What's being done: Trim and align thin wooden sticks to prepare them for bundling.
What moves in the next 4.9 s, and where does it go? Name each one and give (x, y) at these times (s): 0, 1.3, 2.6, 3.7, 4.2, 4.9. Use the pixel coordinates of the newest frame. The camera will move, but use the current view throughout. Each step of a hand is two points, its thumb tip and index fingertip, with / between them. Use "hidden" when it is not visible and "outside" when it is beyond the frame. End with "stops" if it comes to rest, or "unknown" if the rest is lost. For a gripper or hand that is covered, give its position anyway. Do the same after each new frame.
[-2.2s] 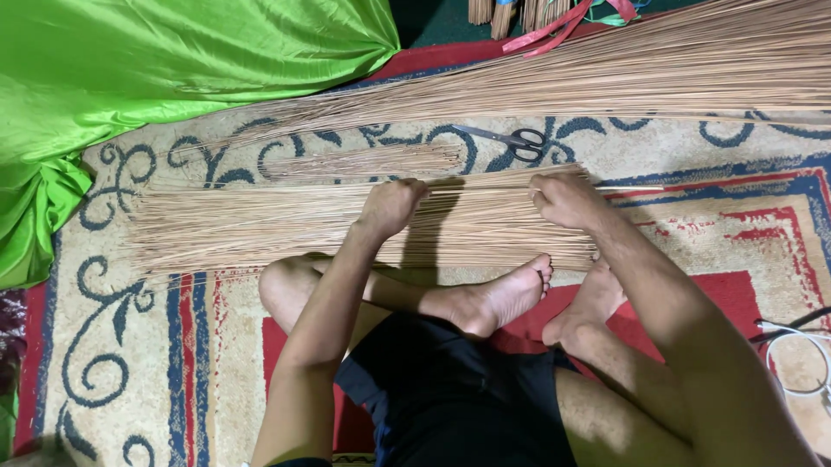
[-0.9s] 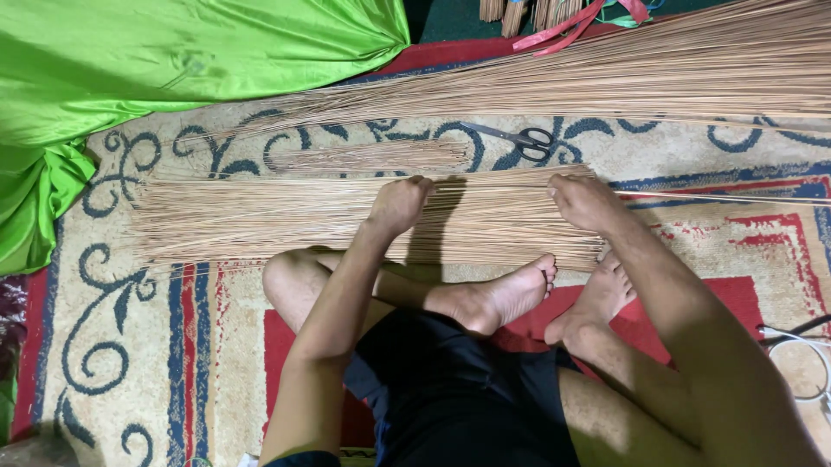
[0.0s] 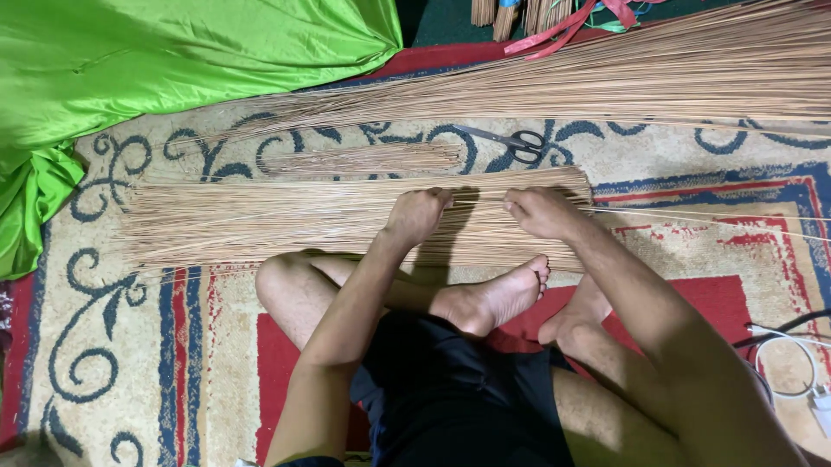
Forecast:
black-handled scissors: (508, 141) (507, 139) (451, 141) (444, 139) (439, 155) (519, 138)
few thin wooden sticks: (623, 213) (559, 217) (528, 243) (526, 243) (538, 228) (549, 218)
left hand: (438, 207)/(444, 206) (433, 186)/(435, 173) (431, 174)/(432, 158) (433, 173)/(434, 157) (431, 181)/(431, 170) (417, 180)/(417, 172)
right hand: (510, 209)/(505, 211) (523, 159)/(519, 156) (464, 155)/(483, 148) (456, 152)/(475, 137) (457, 168)/(468, 153) (545, 143)/(545, 141)

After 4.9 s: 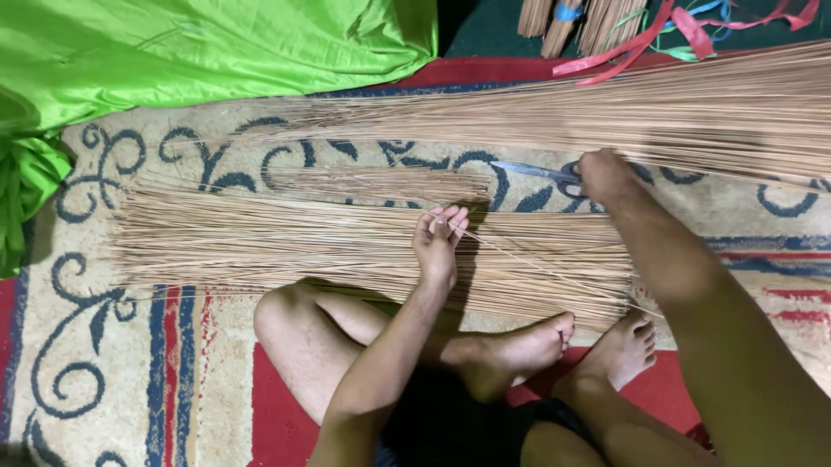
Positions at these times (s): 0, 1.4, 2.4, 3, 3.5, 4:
few thin wooden sticks: (584, 283) (678, 295) (636, 257) (512, 247) (472, 255) hidden
left hand: (439, 220)/(439, 210) (454, 260)/(461, 251) (415, 249)/(410, 249) (453, 259)/(453, 253) (482, 264)/(489, 262) (479, 243)/(480, 240)
right hand: (585, 186)/(584, 182) (495, 265)/(488, 269) (559, 259)/(549, 260) (550, 261)/(541, 258) (531, 264)/(529, 261) (609, 244)/(601, 240)

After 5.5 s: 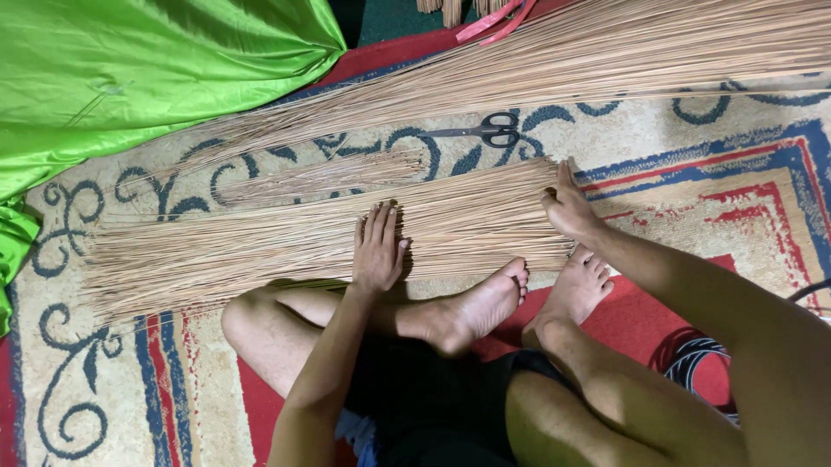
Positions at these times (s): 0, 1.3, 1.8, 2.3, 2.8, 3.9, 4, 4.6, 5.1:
left hand: (407, 241)/(395, 211) (394, 212)/(389, 187) (395, 211)/(390, 187) (394, 213)/(390, 189) stops
right hand: (539, 193)/(560, 161) (548, 159)/(540, 156) (548, 159)/(547, 164) (550, 155)/(540, 151) (546, 153)/(540, 157) (549, 156)/(541, 157) (550, 156)/(542, 156) (569, 151)/(561, 160) (559, 193)/(570, 173)

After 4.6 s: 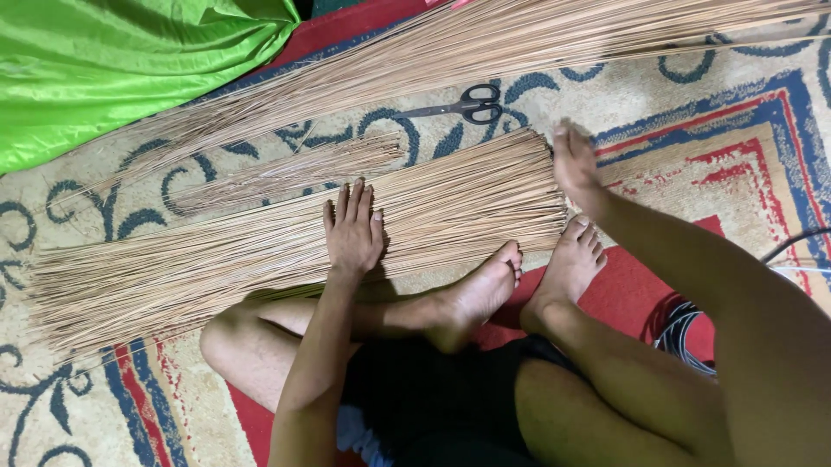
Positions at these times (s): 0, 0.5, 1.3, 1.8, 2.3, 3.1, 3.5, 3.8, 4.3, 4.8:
right hand: (558, 128)/(548, 136) (551, 175)/(561, 152) (551, 199)/(553, 195) (551, 202)/(551, 196) (549, 198)/(549, 195) (581, 161)/(574, 160) (590, 177)/(568, 177) (584, 159)/(567, 165) (585, 178)/(561, 198) (590, 175)/(571, 197)

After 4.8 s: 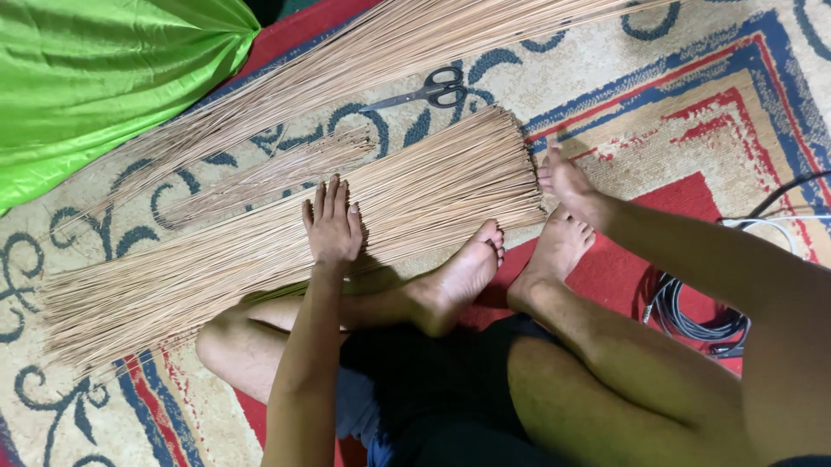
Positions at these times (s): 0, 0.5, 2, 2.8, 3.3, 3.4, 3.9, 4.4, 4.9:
bundle of trimmed wooden sticks: (293, 243) (294, 242) (294, 243) (291, 244) (285, 248) stops
left hand: (355, 206)/(344, 183) (354, 205)/(344, 183) (354, 207)/(344, 185) (355, 207)/(344, 184) (354, 207)/(344, 185) (354, 207)/(344, 184) (360, 215)/(349, 187) (365, 215)/(357, 184) (372, 212)/(369, 184)
right hand: (552, 141)/(542, 166) (554, 140)/(540, 163) (548, 168)/(544, 204) (529, 145)/(531, 161) (509, 118)/(539, 115) (484, 139)/(526, 120) (425, 182)/(436, 130) (491, 118)/(530, 94) (511, 93)/(521, 98)

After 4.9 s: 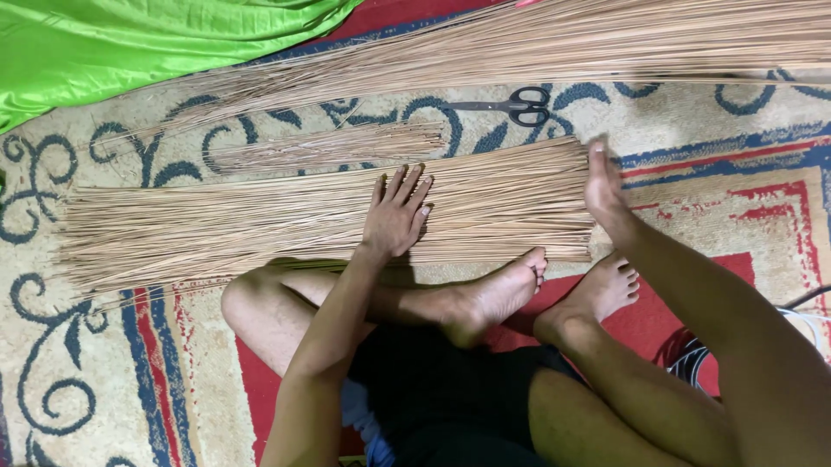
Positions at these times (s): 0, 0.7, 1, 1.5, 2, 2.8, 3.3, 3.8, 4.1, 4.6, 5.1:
left hand: (429, 209)/(432, 181) (420, 197)/(418, 170) (390, 175)/(383, 165) (400, 169)/(393, 166) (416, 169)/(407, 167) (443, 170)/(438, 164) (360, 192)/(357, 187) (360, 182)/(356, 174) (350, 115)/(346, 108) (338, 70)/(336, 69) (326, 61)/(332, 58)
right hand: (598, 131)/(599, 137) (529, 160)/(548, 132) (523, 168)/(538, 133) (489, 187)/(493, 156) (487, 190)/(494, 159) (486, 190)/(493, 156) (485, 182)/(497, 150) (476, 159)/(481, 125) (464, 121)/(465, 95) (434, 119)/(433, 95) (444, 124)/(445, 100)

